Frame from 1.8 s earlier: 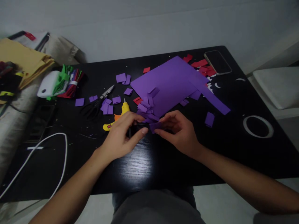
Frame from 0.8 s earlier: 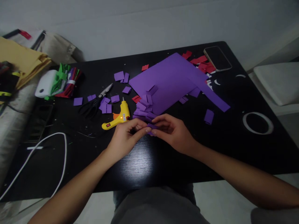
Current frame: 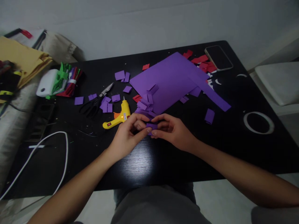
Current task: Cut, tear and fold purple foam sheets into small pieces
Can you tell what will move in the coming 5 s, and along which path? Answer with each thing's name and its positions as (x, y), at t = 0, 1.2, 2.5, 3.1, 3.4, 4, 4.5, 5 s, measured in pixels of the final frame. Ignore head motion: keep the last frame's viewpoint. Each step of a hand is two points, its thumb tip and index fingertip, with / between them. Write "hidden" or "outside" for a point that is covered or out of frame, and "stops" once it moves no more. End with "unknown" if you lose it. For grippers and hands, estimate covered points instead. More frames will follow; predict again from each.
small folded purple foam piece: (152, 127) (151, 127) (151, 134) (150, 133) (151, 131) (151, 130) (151, 128) (151, 126)
left hand: (152, 129)/(149, 121) (150, 130)/(144, 136) (151, 132)/(147, 139) (149, 130)/(144, 138) (148, 128)/(143, 136) (149, 131)/(145, 139) (150, 130)/(144, 138) (147, 129)/(143, 137)
right hand: (151, 135)/(153, 122) (151, 131)/(154, 132) (150, 132)/(152, 133) (150, 134)/(152, 134) (150, 134)/(153, 135) (150, 133)/(155, 138) (150, 133)/(154, 138) (152, 129)/(154, 135)

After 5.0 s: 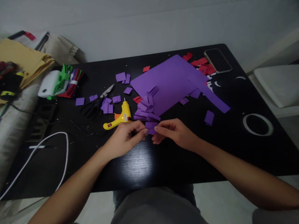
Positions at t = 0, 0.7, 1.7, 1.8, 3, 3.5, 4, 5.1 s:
left hand: (147, 130)/(143, 138) (148, 130)/(143, 136) (148, 133)/(145, 136) (149, 132)/(147, 136) (150, 134)/(143, 138) (149, 133)/(141, 139) (148, 132)/(142, 138) (150, 134)/(152, 122)
right hand: (152, 130)/(154, 136) (149, 138)/(154, 141) (151, 134)/(154, 135) (150, 135)/(153, 137) (150, 134)/(153, 135) (150, 134)/(154, 135) (150, 133)/(154, 134) (152, 132)/(152, 128)

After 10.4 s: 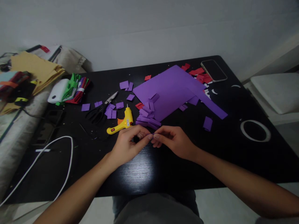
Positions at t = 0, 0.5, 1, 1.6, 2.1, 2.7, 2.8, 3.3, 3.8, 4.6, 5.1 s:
small folded purple foam piece: (153, 136) (153, 136) (152, 135) (134, 118) (97, 107) hidden hidden hidden hidden hidden hidden
left hand: (151, 136)/(149, 138) (151, 136)/(149, 138) (152, 139)/(153, 131) (131, 117)/(128, 114) (102, 107)/(101, 103) (133, 122)/(138, 120) (137, 126)/(141, 125) (137, 125)/(140, 125) (135, 121)/(138, 121) (136, 124)/(139, 123) (137, 124)/(140, 124)
right hand: (152, 136)/(152, 138) (152, 137)/(153, 139) (154, 132)/(153, 136) (154, 133)/(155, 132) (156, 126)/(157, 125) (162, 114)/(162, 104) (161, 115)/(162, 103) (161, 114)/(163, 103) (162, 113)/(163, 103) (164, 112)/(163, 107) (165, 105)/(163, 105)

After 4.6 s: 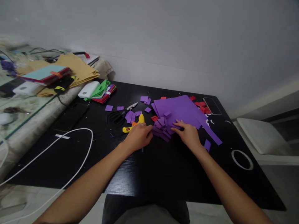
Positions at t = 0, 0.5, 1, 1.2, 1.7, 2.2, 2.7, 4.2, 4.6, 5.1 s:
large purple foam sheet: (179, 113) (179, 112) (179, 112) (180, 112) (180, 111) (180, 111) (180, 111) (177, 111) (188, 98) (184, 112)
left hand: (149, 132)/(151, 132) (150, 132)/(151, 133) (150, 133)/(152, 133) (150, 133)/(152, 133) (151, 133)/(151, 134) (151, 132)/(151, 134) (151, 132)/(150, 135) (152, 133)/(152, 135) (150, 128)/(153, 125) (150, 120)/(151, 113)
right hand: (172, 128)/(172, 123) (176, 123)/(173, 122) (169, 127)/(171, 120) (170, 125)/(171, 122) (176, 120)/(175, 120) (163, 124)/(163, 120) (167, 117)/(166, 111) (173, 119)/(169, 117) (195, 103)/(196, 101) (204, 102)/(205, 101)

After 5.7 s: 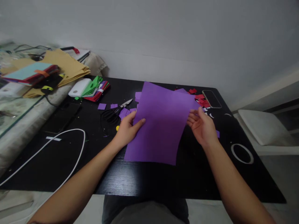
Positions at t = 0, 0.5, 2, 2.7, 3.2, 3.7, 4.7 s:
large purple foam sheet: (159, 123) (149, 114) (160, 124) (160, 167) (164, 135) (167, 153) (165, 159)
left hand: (146, 119)/(146, 113) (137, 112)/(135, 107) (147, 122)/(146, 113) (151, 130)/(152, 137) (143, 114)/(145, 118) (159, 132)/(151, 138) (158, 133)/(154, 130)
right hand: (198, 106)/(190, 113) (189, 113)/(187, 115) (173, 127)/(172, 120) (170, 145)/(156, 135) (168, 134)/(166, 122) (170, 129)/(171, 115) (160, 125)/(155, 124)

